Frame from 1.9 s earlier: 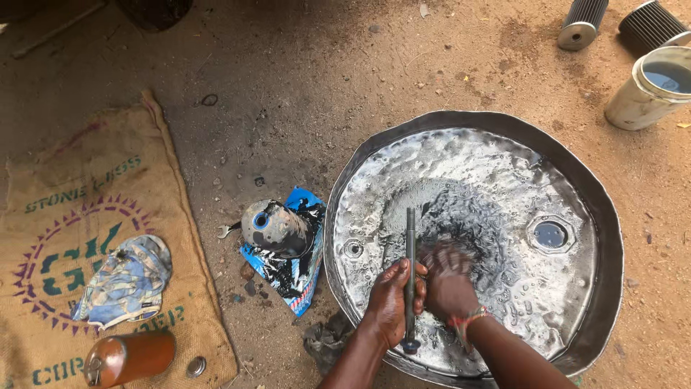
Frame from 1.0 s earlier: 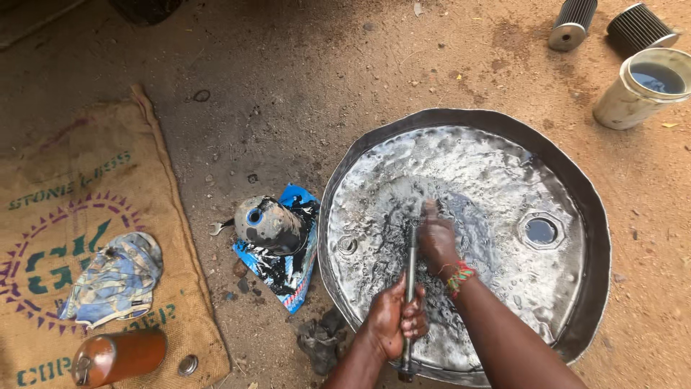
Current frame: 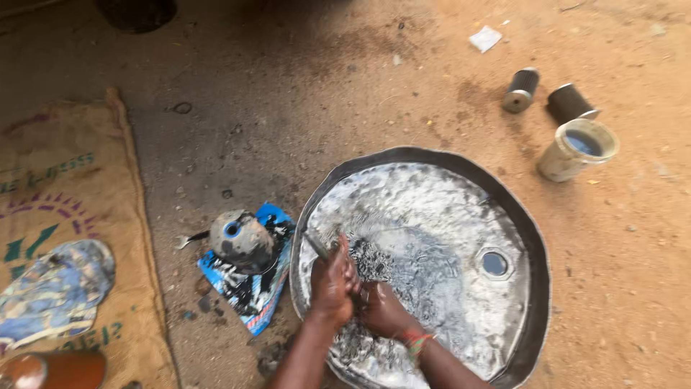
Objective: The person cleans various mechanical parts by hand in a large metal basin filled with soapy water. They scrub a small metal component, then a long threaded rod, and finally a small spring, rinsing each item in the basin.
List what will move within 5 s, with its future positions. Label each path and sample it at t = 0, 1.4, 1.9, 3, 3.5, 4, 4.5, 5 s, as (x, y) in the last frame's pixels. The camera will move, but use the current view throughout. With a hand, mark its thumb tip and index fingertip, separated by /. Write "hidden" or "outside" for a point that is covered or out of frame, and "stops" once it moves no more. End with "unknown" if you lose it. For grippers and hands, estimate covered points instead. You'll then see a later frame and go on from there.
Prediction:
long threaded steel bolt: (333, 265) (296, 261) (311, 265) (311, 265) (322, 266) (314, 278) (311, 273) (352, 290)
small dark wet scrubbing rag: hidden (349, 306) hidden hidden hidden (380, 292) (402, 286) (340, 230)
left hand: (348, 244)/(345, 268) (272, 236)/(291, 252) (289, 233)/(313, 253) (311, 240)/(314, 247) (328, 250)/(324, 253) (293, 244)/(308, 270) (281, 247)/(305, 261) (339, 262)/(345, 259)
right hand: (354, 312)/(353, 298) (351, 268)/(348, 280) (360, 281)/(359, 292) (326, 303)/(331, 300) (349, 302)/(347, 304) (373, 278)/(372, 279) (396, 279)/(398, 273) (327, 234)/(332, 242)

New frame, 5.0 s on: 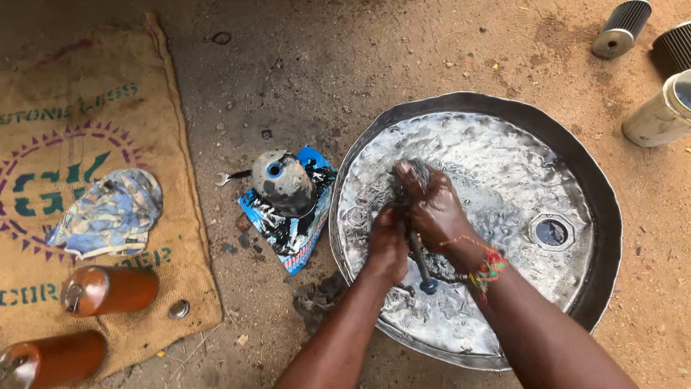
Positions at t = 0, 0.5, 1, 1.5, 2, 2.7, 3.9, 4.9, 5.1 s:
long threaded steel bolt: (415, 240) (413, 235) (381, 219) (399, 217) (408, 205) (383, 193) (401, 190) (374, 197) (374, 195)
small dark wet scrubbing rag: (415, 175) (450, 198) (462, 257) (427, 250) (428, 259) (420, 253) (411, 286) (425, 282) (421, 278)
left hand: (401, 209)/(407, 207) (415, 215)/(415, 213) (344, 198)/(354, 197) (387, 177)/(399, 189) (404, 162)/(409, 195) (350, 156)/(381, 175) (382, 159)/(407, 195) (341, 153)/(372, 207) (347, 154)/(381, 202)
right hand: (400, 177)/(402, 187) (450, 181)/(455, 180) (473, 237)/(472, 234) (446, 226)/(431, 238) (454, 220)/(437, 237) (432, 217)/(412, 244) (424, 268)/(407, 260) (408, 267)/(395, 270) (403, 258)/(395, 254)

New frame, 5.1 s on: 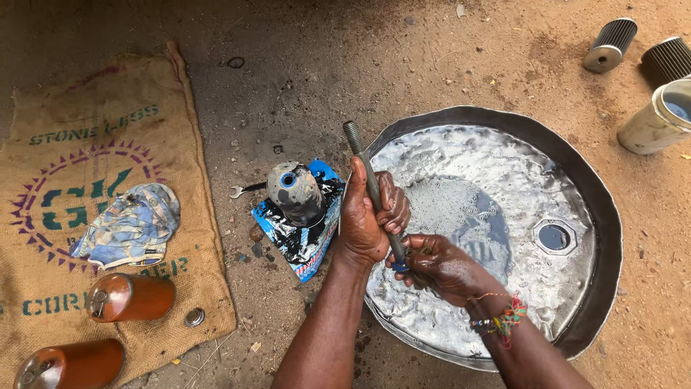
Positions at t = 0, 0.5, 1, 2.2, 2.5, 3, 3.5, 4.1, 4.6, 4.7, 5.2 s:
long threaded steel bolt: (375, 199) (372, 191) (376, 197) (385, 195) (387, 191) (408, 207) (401, 208) (397, 210) (396, 204) (396, 204) (401, 200)
small dark wet scrubbing rag: (422, 278) (408, 275) (407, 275) (474, 203) (472, 206) (484, 204) (478, 208) stops
left hand: (350, 161)/(382, 204) (352, 164)/(382, 203) (364, 168)/(386, 198) (396, 187)/(394, 187) (394, 188)/(391, 184) (410, 207)/(409, 202) (401, 202)/(404, 202) (398, 202)/(399, 209) (404, 201)/(401, 199) (403, 201)/(400, 201) (413, 201)/(404, 194)
right hand: (404, 259)/(397, 256) (397, 253)/(390, 245) (402, 249)/(389, 250) (463, 210)/(463, 191) (465, 203)/(465, 184) (477, 193)/(483, 176) (472, 196)/(473, 178) (466, 195)/(471, 174) (465, 192)/(473, 174) (464, 195)/(473, 172) (473, 193)/(476, 171)

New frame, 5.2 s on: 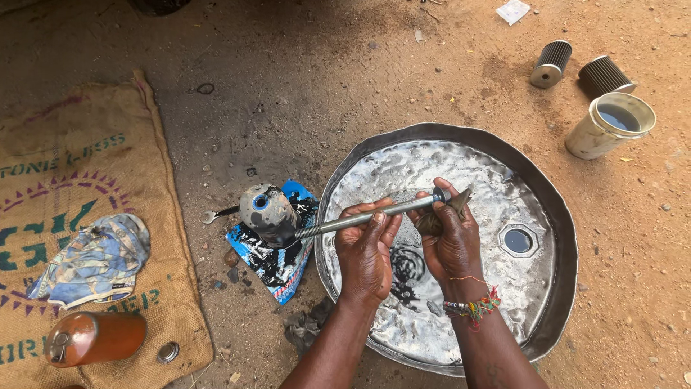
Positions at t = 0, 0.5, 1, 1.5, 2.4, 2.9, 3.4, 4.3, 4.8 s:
long threaded steel bolt: (370, 215) (361, 229) (347, 234) (376, 247) (360, 241) (342, 234) (381, 257) (261, 273) (147, 352)
small dark wet scrubbing rag: (441, 216) (421, 237) (408, 236) (415, 225) (416, 259) (402, 245) (417, 282) (423, 276) (423, 277)
left hand: (381, 215)/(372, 209) (383, 228)/(383, 226) (351, 240)/(347, 239) (387, 252)/(389, 254) (368, 236)/(368, 232) (353, 228)/(354, 231) (395, 261)/(399, 256) (278, 280)/(275, 285) (155, 363)/(148, 354)
right hand: (437, 202)/(438, 182) (413, 227)/(411, 225) (403, 264)/(399, 230) (418, 201)/(407, 205) (409, 264)/(411, 263) (402, 246)/(400, 235) (418, 251)/(411, 262) (425, 261)/(430, 250) unknown

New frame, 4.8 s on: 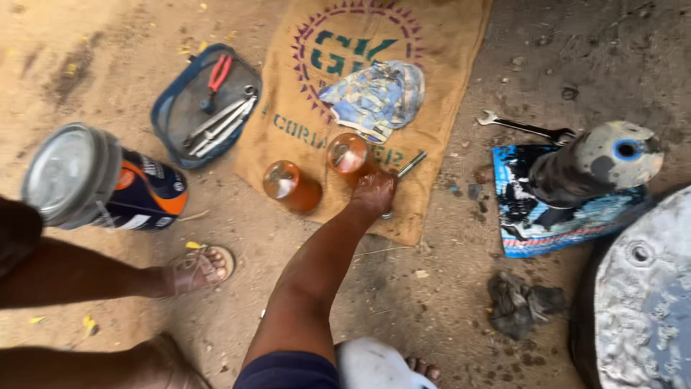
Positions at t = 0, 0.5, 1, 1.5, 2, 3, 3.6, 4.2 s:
left hand: (388, 191)/(386, 181) (479, 206)/(476, 197) (587, 267)/(589, 247) outside outside outside outside outside

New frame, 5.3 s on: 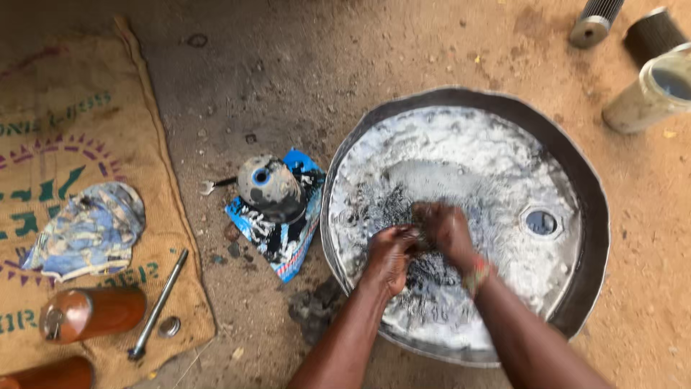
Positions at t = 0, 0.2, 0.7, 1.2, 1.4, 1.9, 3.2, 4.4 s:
small dark wet scrubbing rag: (424, 219) (408, 241) (452, 240) (414, 233) (411, 236) (419, 203) (454, 225) (452, 236)
small metal coil spring: (416, 233) (411, 231) (399, 224) (406, 221) (408, 219) (414, 213) (404, 221) (401, 224)
left hand: (413, 233)/(413, 227) (403, 236)/(406, 230) (391, 219)/(399, 218) (405, 220)/(403, 225) (410, 221)/(406, 218) (410, 218)/(405, 216) (398, 223)/(396, 214) (404, 234)/(398, 213)
right hand: (419, 210)/(417, 221) (407, 218)/(411, 231) (442, 230)/(441, 229) (415, 226)/(405, 229) (426, 221)/(410, 225) (421, 219)/(419, 211) (450, 216)/(446, 219) (458, 223)/(448, 215)

